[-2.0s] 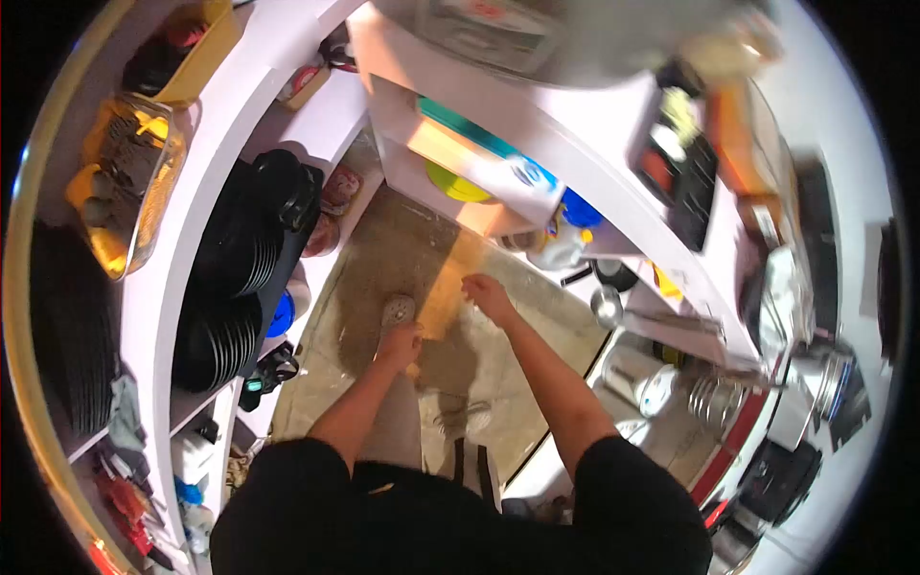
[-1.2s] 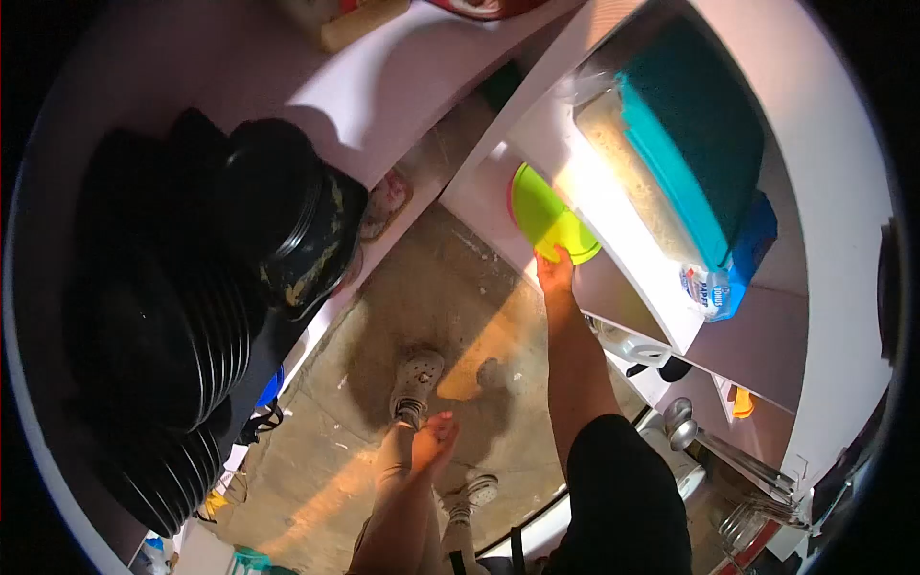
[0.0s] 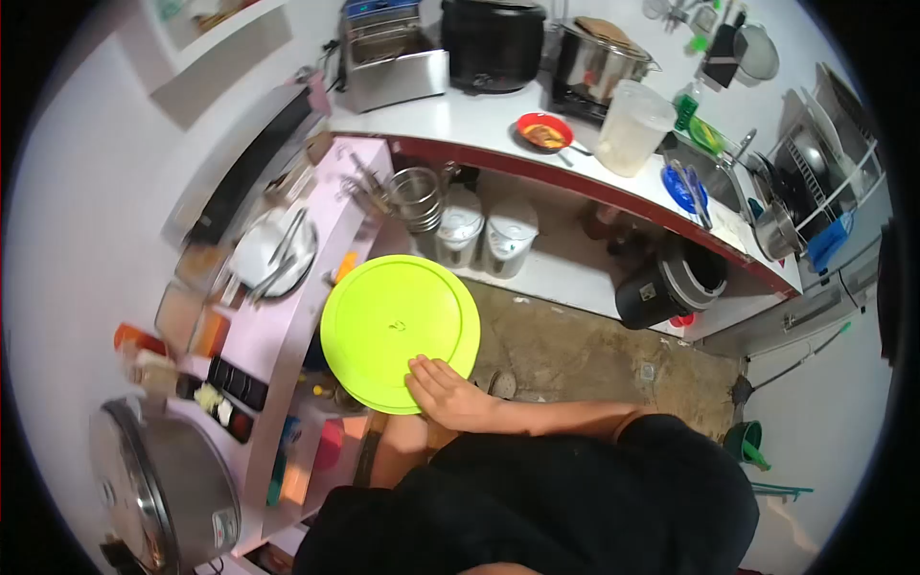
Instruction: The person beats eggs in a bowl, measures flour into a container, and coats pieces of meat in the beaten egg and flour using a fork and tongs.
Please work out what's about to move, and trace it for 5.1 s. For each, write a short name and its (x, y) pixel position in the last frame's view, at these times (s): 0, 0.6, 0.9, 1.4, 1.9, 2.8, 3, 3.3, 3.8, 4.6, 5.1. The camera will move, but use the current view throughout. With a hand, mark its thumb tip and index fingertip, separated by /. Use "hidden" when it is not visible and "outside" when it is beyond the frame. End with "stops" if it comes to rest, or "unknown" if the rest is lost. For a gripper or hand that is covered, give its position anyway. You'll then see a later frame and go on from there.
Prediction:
round lime-green lid: (400, 333) (475, 174) (428, 67) (452, 122) (461, 120) stops
red and black spoon: hidden hidden (406, 159) (406, 159) (470, 154) (605, 127) (617, 128) (628, 156) (639, 151) (671, 116) (666, 95)
right hand: (430, 405)/(419, 375) (491, 231)/(494, 197) (468, 80)/(474, 77) (495, 110)/(499, 117) (466, 106)/(470, 104) (630, 118)/(628, 110) (645, 130)/(647, 125) (646, 145)/(653, 150) (666, 135)/(677, 137) (696, 108)/(697, 108) (679, 113)/(681, 112)

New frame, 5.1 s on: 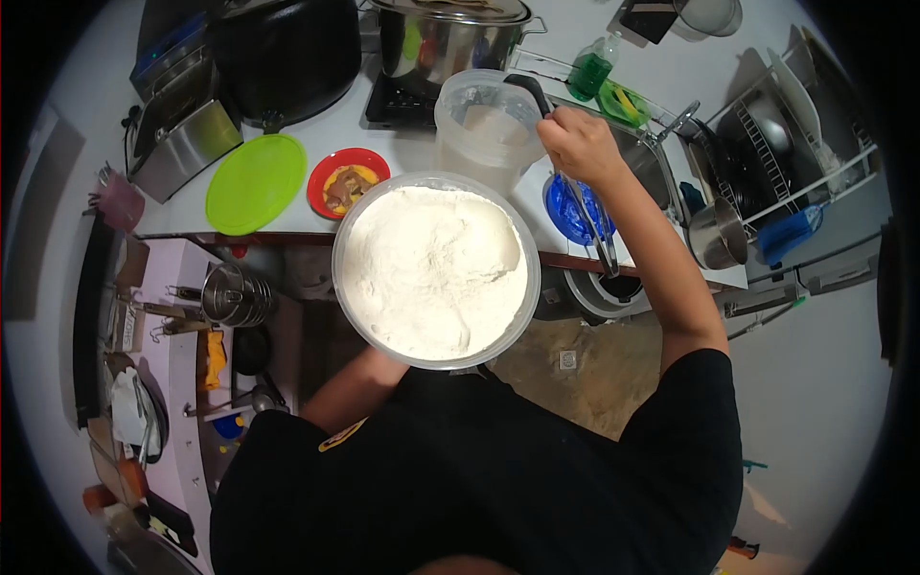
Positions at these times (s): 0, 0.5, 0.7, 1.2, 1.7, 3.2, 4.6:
round lime-green lid: (256, 184) (256, 184) (256, 184) (256, 184) (256, 184) (271, 389) (336, 545)
red and black spoon: (535, 91) (473, 209) (442, 227) (462, 197) (545, 87) hidden hidden
right hand: (554, 134)/(556, 134) (501, 239)/(512, 242) (453, 271)/(463, 275) (483, 190)/(503, 192) (532, 134)/(539, 146) (304, 387)/(307, 386) (347, 528)/(342, 521)

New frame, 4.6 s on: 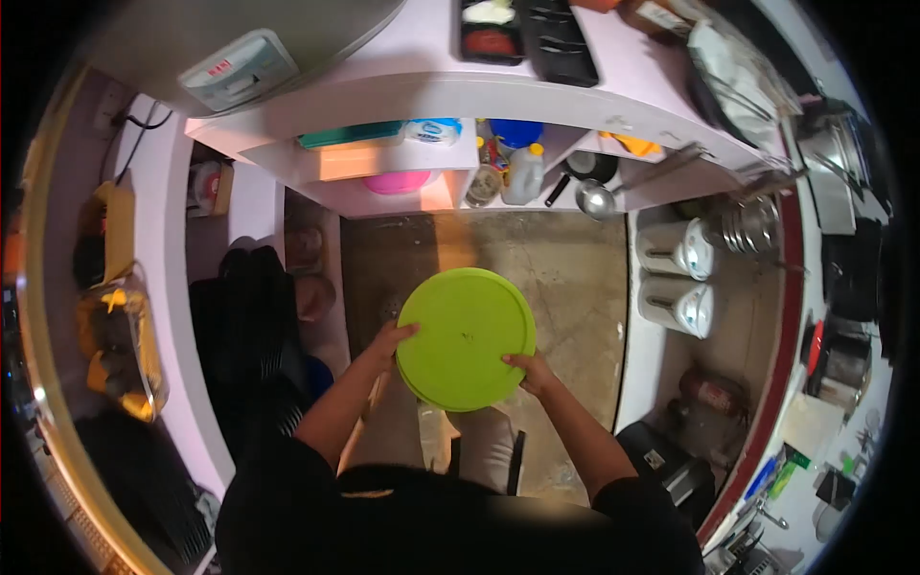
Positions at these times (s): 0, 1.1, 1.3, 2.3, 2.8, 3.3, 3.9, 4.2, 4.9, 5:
round lime-green lid: (466, 338) (429, 178) (429, 178) hidden hidden hidden hidden hidden hidden hidden
red bowl of egg: (815, 348) (815, 348) (815, 348) (815, 343) (816, 358) (819, 367) (815, 378) (817, 375) stops
metal fork: (812, 379) (812, 379) (812, 379) (831, 380) (828, 397) (834, 409) (838, 415) (839, 410) stops
piece of raw meat: hidden hidden hidden (848, 375) (848, 375) (859, 392) (861, 401) (862, 398) stops
left hand: (417, 324)/(430, 320) (462, 360)/(456, 362) (649, 456)/(668, 424) (820, 337)/(809, 335) (817, 356)/(815, 346) (820, 364)/(819, 356) (818, 370)/(818, 366) (820, 367)/(819, 361) (822, 363)/(821, 352) (822, 363)/(821, 353)
right hand: (508, 355)/(505, 338) (537, 363)/(546, 362) (635, 409)/(632, 411) (829, 385)/(829, 388) (826, 407)/(825, 410) (830, 431)/(830, 435) (831, 432)/(832, 437) (833, 430)/(833, 435) (839, 423)/(839, 428) (838, 420)/(838, 425)

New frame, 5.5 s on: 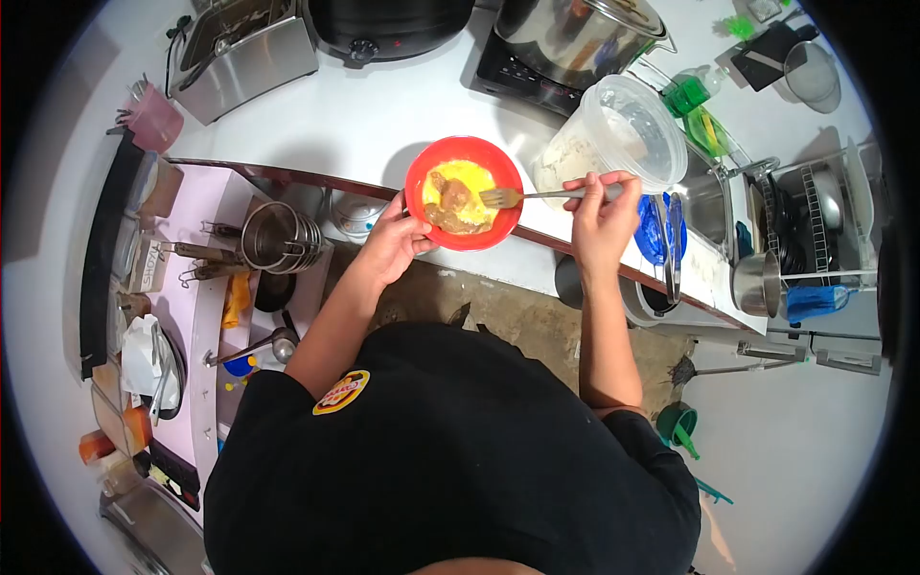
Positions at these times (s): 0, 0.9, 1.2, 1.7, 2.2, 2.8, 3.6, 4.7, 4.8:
red bowl of egg: (463, 193) (477, 196) (479, 198) (480, 186) (478, 199) (469, 200) (446, 183) (470, 198) (473, 195)
metal fork: (546, 194) (536, 211) (550, 205) (534, 216) (549, 203) (518, 187) (518, 183) (530, 208) (524, 211)
piece of raw meat: (454, 194) (481, 192) (470, 200) (489, 189) (499, 212) (476, 195) (450, 170) (482, 190) (485, 188)
left hand: (430, 222)/(430, 188) (449, 222)/(449, 189) (449, 225)/(450, 192) (447, 215)/(451, 185) (443, 227)/(449, 195) (429, 226)/(434, 195) (422, 223)/(413, 184) (436, 223)/(438, 192) (445, 221)/(443, 187)
right hand: (595, 175)/(604, 181) (583, 188)/(589, 191) (613, 200)/(618, 206) (571, 223)/(588, 233) (608, 193)/(612, 203) (558, 178)/(584, 182) (573, 177)/(591, 183) (565, 189)/(581, 192) (562, 199)/(577, 203)

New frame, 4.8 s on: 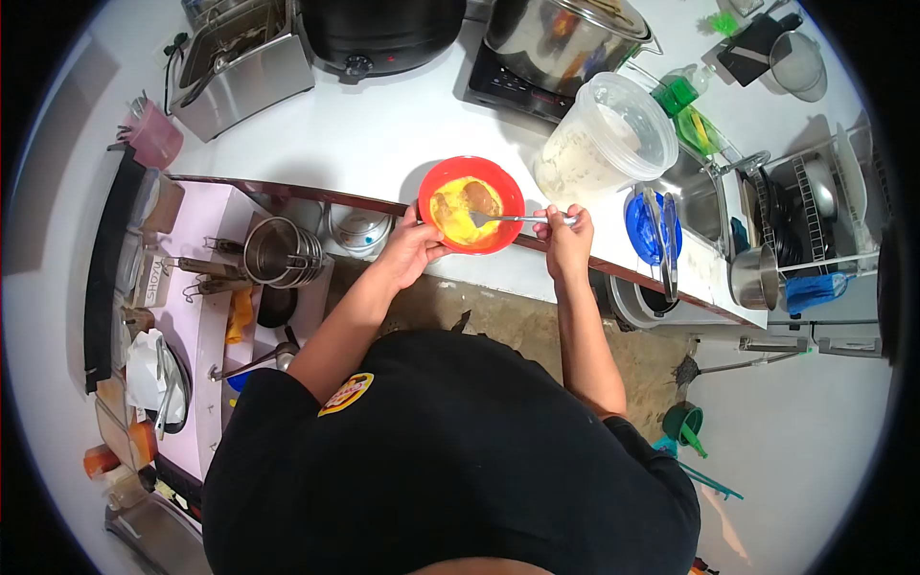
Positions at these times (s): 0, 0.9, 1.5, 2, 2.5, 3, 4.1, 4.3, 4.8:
red bowl of egg: (470, 204) (487, 173) stops
metal fork: (520, 218) (555, 191) (546, 196) (540, 184) (554, 164) (542, 184) (555, 188) (555, 183) (464, 269)
tall clear plastic container: (608, 138) (608, 138) (640, 125) (358, 267) (414, 288) (421, 294) (416, 283) (420, 278) (424, 268)
piece of raw meat: hidden (484, 165) (477, 168) (472, 170) (489, 158) (477, 165) (491, 165) (492, 161) (419, 275)
piece of raw meat: (482, 197) hidden hidden hidden hidden hidden hidden hidden (481, 178)
left hand: (443, 231)/(441, 198) (469, 180)/(436, 141) (641, 107)/(629, 106) (293, 348)/(284, 296) (399, 330)/(387, 302) (397, 331)/(391, 296) (395, 319)/(391, 293) (397, 302)/(389, 290) (400, 293)/(390, 282)
right hand: (556, 205)/(571, 208) (593, 195)/(603, 204) (579, 198)/(588, 206) (580, 183)/(590, 189) (601, 164)/(613, 172) (585, 184)/(598, 194) (600, 192)/(612, 202) (604, 191)/(616, 202) (508, 261)/(513, 262)

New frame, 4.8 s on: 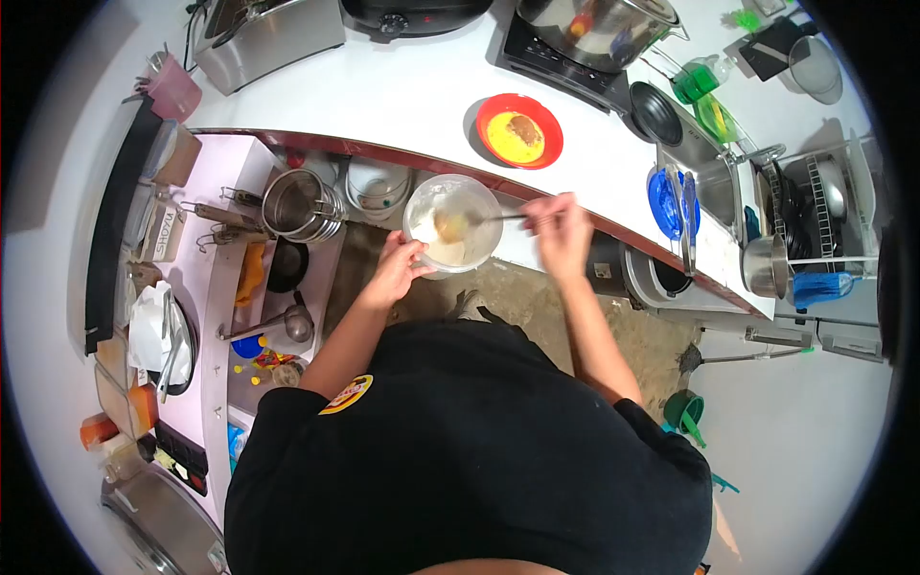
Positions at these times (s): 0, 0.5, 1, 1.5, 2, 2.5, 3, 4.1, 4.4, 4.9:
metal fork: (503, 217) (589, 136) (589, 137) (578, 130) (586, 122) (571, 142) (568, 129) (580, 136) (576, 146) (576, 133)
right hand: (547, 212)/(553, 212) (633, 137)/(642, 146) (630, 135)/(641, 142) (612, 125)/(623, 131) (619, 117)/(630, 120) (611, 130)/(622, 134) (607, 120)/(619, 125) (611, 145)/(617, 149) (603, 147)/(611, 148) (609, 115)/(620, 119)

